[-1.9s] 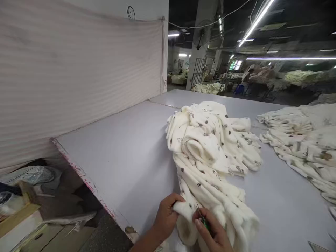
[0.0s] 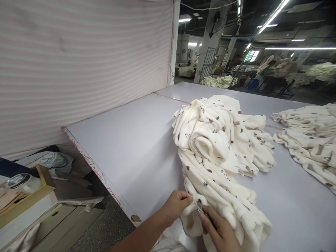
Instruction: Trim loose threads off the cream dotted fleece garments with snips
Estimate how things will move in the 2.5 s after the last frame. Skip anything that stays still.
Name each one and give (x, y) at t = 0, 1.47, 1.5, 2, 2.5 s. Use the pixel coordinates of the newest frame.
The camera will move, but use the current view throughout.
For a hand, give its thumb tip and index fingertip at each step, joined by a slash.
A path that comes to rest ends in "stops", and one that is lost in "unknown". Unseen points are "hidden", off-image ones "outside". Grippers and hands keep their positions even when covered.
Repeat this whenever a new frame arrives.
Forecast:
green thread snips: (204, 213) (216, 218) (216, 218) (212, 233) (205, 231)
left hand: (192, 196)/(194, 205) (199, 232)/(196, 220) (199, 232)/(195, 221) (191, 217)/(191, 211) (191, 221)/(194, 217)
right hand: (200, 213)/(198, 217) (204, 218)/(204, 211) (203, 219)/(204, 211) (204, 234)/(203, 232) (201, 228)/(207, 247)

